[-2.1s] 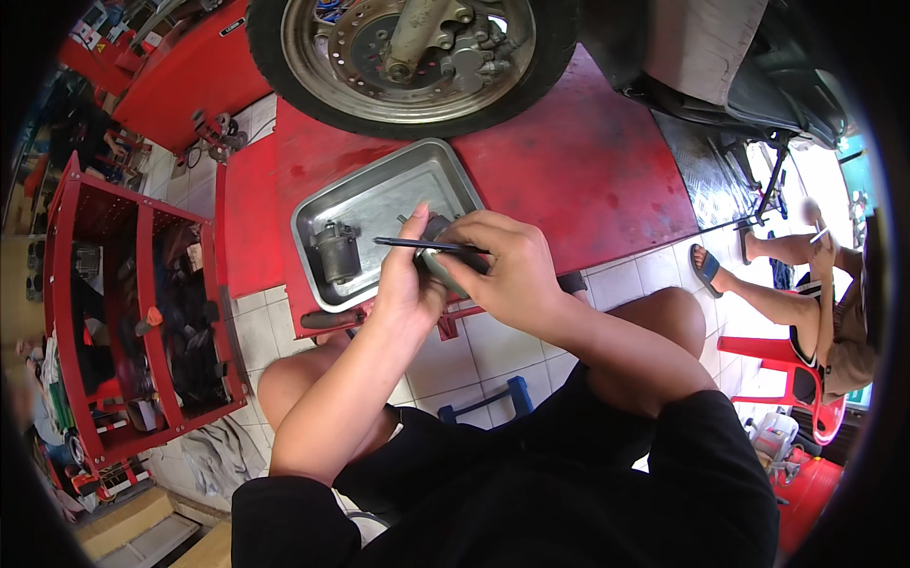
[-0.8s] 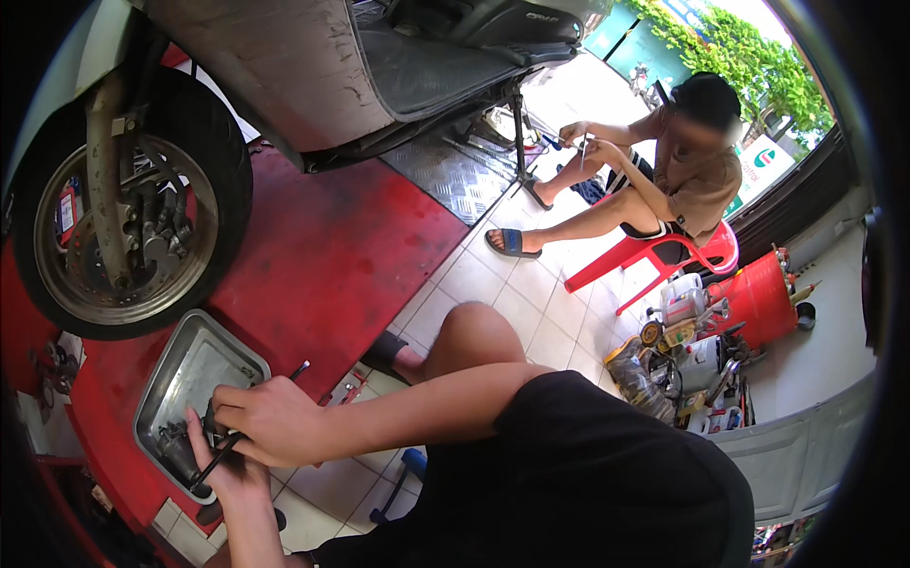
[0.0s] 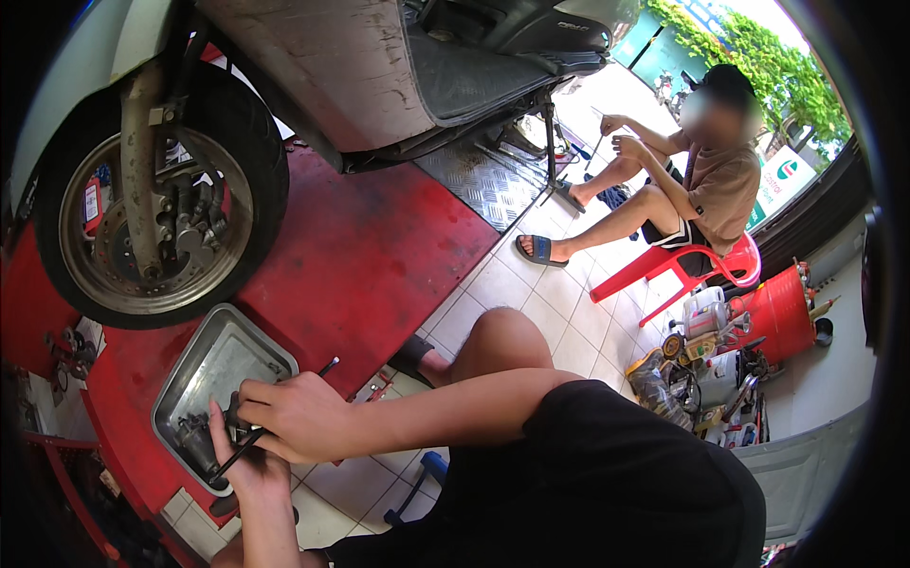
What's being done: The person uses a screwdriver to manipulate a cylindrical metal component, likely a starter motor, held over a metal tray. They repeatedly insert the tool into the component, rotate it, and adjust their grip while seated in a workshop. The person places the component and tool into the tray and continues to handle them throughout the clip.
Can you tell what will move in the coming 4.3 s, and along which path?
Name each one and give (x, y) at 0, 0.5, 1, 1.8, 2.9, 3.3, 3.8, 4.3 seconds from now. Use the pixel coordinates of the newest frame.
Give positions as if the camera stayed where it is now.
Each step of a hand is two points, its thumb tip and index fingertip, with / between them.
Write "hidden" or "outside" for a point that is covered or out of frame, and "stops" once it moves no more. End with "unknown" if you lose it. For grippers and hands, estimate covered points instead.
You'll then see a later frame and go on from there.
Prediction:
cylindrical metal starter motor: (245, 425) (249, 420) (250, 418) (252, 420) (233, 421) stops
long black screwdriver tool: (267, 423) (270, 419) (273, 418) (278, 422) (263, 407) (252, 405) (255, 407) (262, 411)
left hand: (208, 404)/(237, 390) (211, 399)/(240, 389) (212, 400)/(239, 391) (216, 404)/(247, 395) (182, 402)/(203, 400) (172, 401)/(195, 400) (178, 400)/(194, 399) (183, 401)/(199, 400)
right hand: (261, 442)/(256, 419) (264, 438)/(258, 417) (260, 436)/(256, 415) (262, 438)/(262, 419) (285, 403)/(278, 392) (278, 403)/(270, 392) (280, 407)/(273, 395) (280, 411)/(272, 397)

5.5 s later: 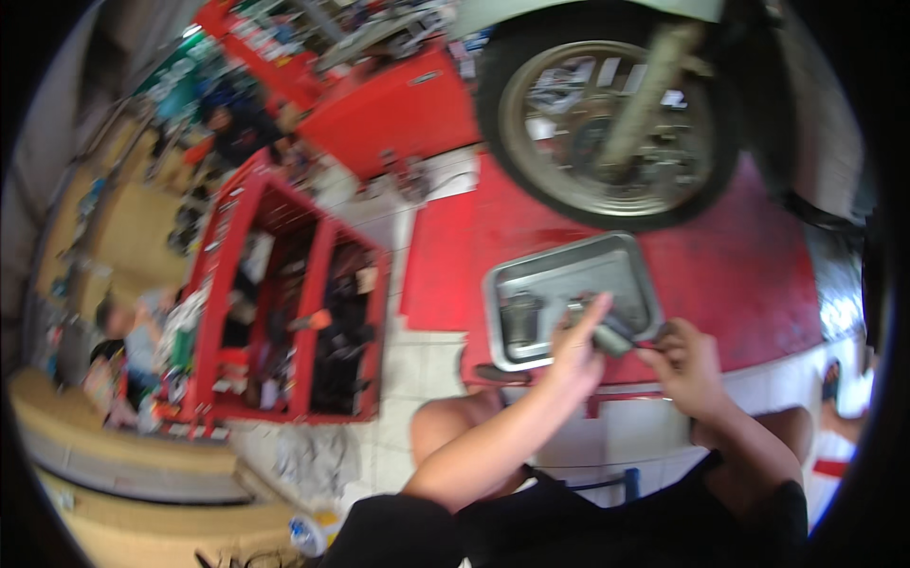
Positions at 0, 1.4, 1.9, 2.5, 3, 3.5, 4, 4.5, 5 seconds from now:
cylindrical metal starter motor: (604, 331) (578, 310) (576, 310) (590, 316) (590, 317) (592, 318) stops
long black screwdriver tool: (638, 345) (628, 326) (621, 328) (622, 336) (617, 330) (623, 331) (629, 337) stops
left hand: (598, 301)/(589, 292) (567, 279)/(562, 278) (550, 275)/(556, 278) (580, 286)/(573, 279) (570, 283)/(570, 282) (557, 278)/(575, 282) (559, 281)/(579, 286) stops

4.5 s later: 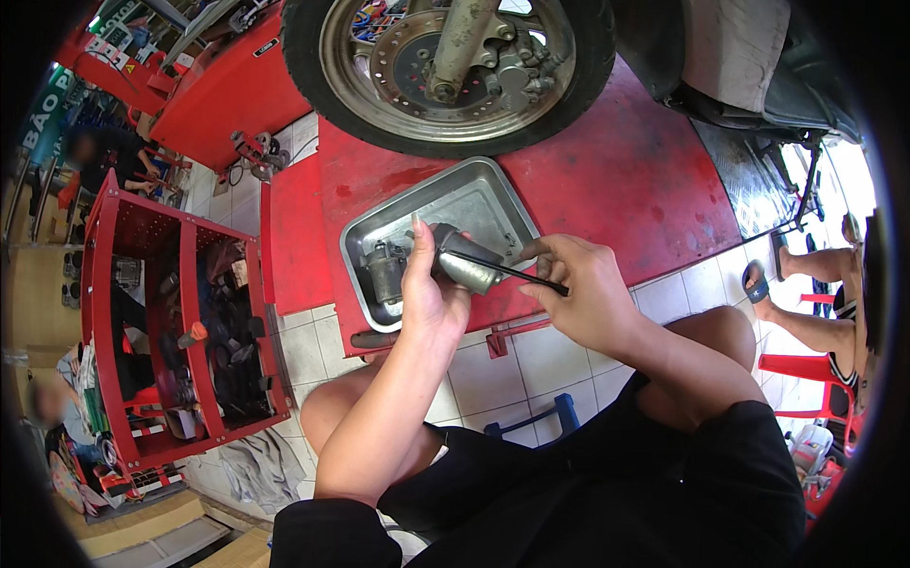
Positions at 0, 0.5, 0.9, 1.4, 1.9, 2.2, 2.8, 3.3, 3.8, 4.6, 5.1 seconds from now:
cylindrical metal starter motor: (465, 260) (466, 258) (465, 259) (475, 261) (475, 259) (478, 259) (459, 254) (451, 253) (448, 254) stops
long black screwdriver tool: (509, 271) (510, 267) (509, 264) (515, 262) (515, 258) (524, 266) (511, 255) (495, 256) (487, 265) (488, 255) (487, 257)
left hand: (410, 222)/(437, 226) (410, 220)/(438, 225) (409, 220)/(438, 224) (428, 221)/(455, 224) (431, 218)/(455, 224) (432, 222)/(454, 228) (408, 216)/(437, 219) (397, 216)/(425, 221) stops
right hand: (529, 287)/(532, 257) (534, 282)/(534, 258) (538, 276)/(535, 257) (548, 276)/(541, 258) (551, 272)/(548, 254) (548, 280)/(540, 255) (545, 266)/(546, 253) (534, 272)/(533, 257) (519, 287)/(519, 270) (519, 281)/(517, 263) (526, 289)/(513, 265)

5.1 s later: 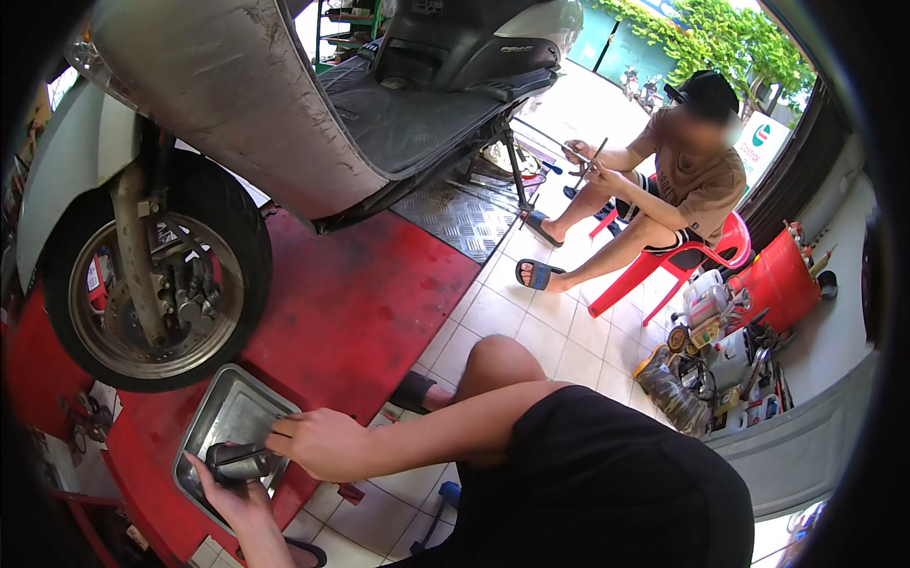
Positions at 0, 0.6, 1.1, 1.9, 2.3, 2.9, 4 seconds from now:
cylindrical metal starter motor: (239, 461) (235, 462) (235, 464) (241, 470) (238, 468) (249, 475) (216, 476)
long black screwdriver tool: (262, 452) (256, 452) (258, 453) (260, 455) (257, 453) (267, 458) (236, 460)
left hand: (187, 454)/(210, 446) (184, 455)/(207, 445) (185, 455)/(209, 446) (185, 463)/(211, 453) (183, 460)/(209, 451) (191, 469)/(220, 459) (165, 464)/(184, 452)
right hand: (306, 456)/(283, 446) (297, 459)/(271, 446) (300, 457)/(275, 444) (302, 458)/(279, 445) (296, 459)/(278, 448) (303, 460)/(288, 448) (273, 467)/(256, 458)

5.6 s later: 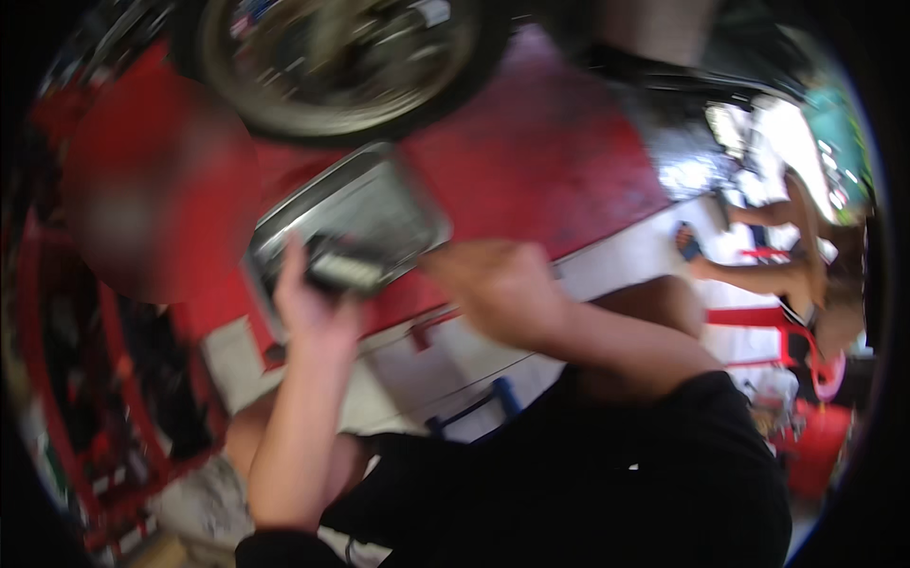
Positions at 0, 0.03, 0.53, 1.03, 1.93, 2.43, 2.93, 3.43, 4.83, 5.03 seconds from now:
cylindrical metal starter motor: (346, 267) (350, 268) (343, 274) (329, 282) (327, 281) (329, 275) (354, 272) (347, 259) stops
long black screwdriver tool: (405, 261) (406, 268) (391, 269) (372, 285) (369, 289) (368, 299) (407, 288) (388, 260) (394, 269) (394, 266)
left hand: (276, 246)/(304, 243) (289, 233)/(315, 234) (284, 238)/(308, 243) (271, 248)/(302, 246) (276, 249)/(304, 248) (288, 248)/(310, 237) (329, 247)/(326, 237) (297, 232)/(305, 220) (303, 236)/(313, 219) (301, 236)/(313, 220)
right hand: (432, 295)/(416, 277) (452, 284)/(438, 268) (433, 288)/(420, 272) (410, 311)/(396, 283) (406, 306)/(391, 283) (392, 308)/(384, 302) (423, 315)/(423, 280) (449, 271)/(443, 263) (457, 285)/(447, 270) (456, 279)/(446, 264)

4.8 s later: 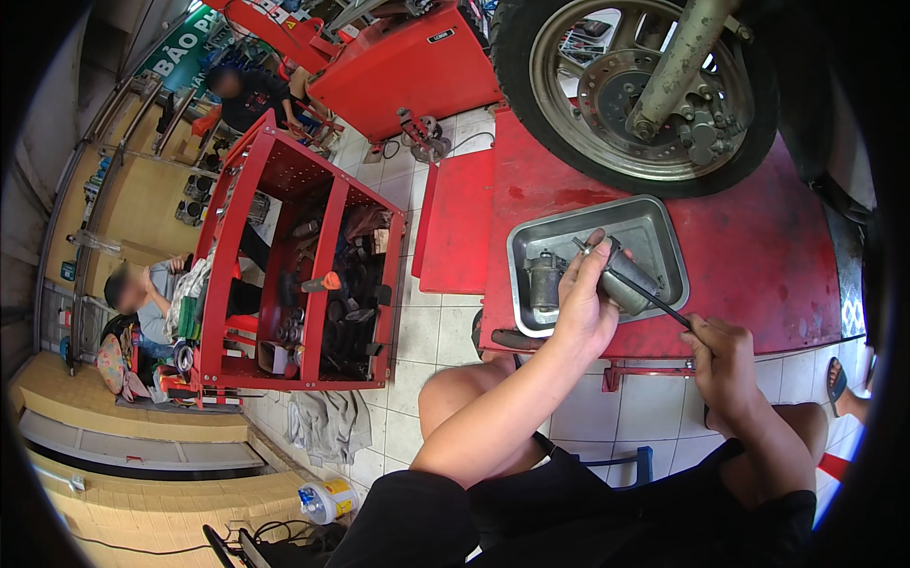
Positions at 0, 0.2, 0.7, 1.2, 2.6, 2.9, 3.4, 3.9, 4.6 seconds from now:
right hand: (693, 334)/(692, 319) (695, 330)/(694, 314) (690, 335)/(690, 325) (692, 337)/(692, 323) (683, 337)/(676, 363) (677, 344)/(679, 364) (688, 337)/(694, 342) (694, 328)/(703, 322) (693, 329)/(697, 335)

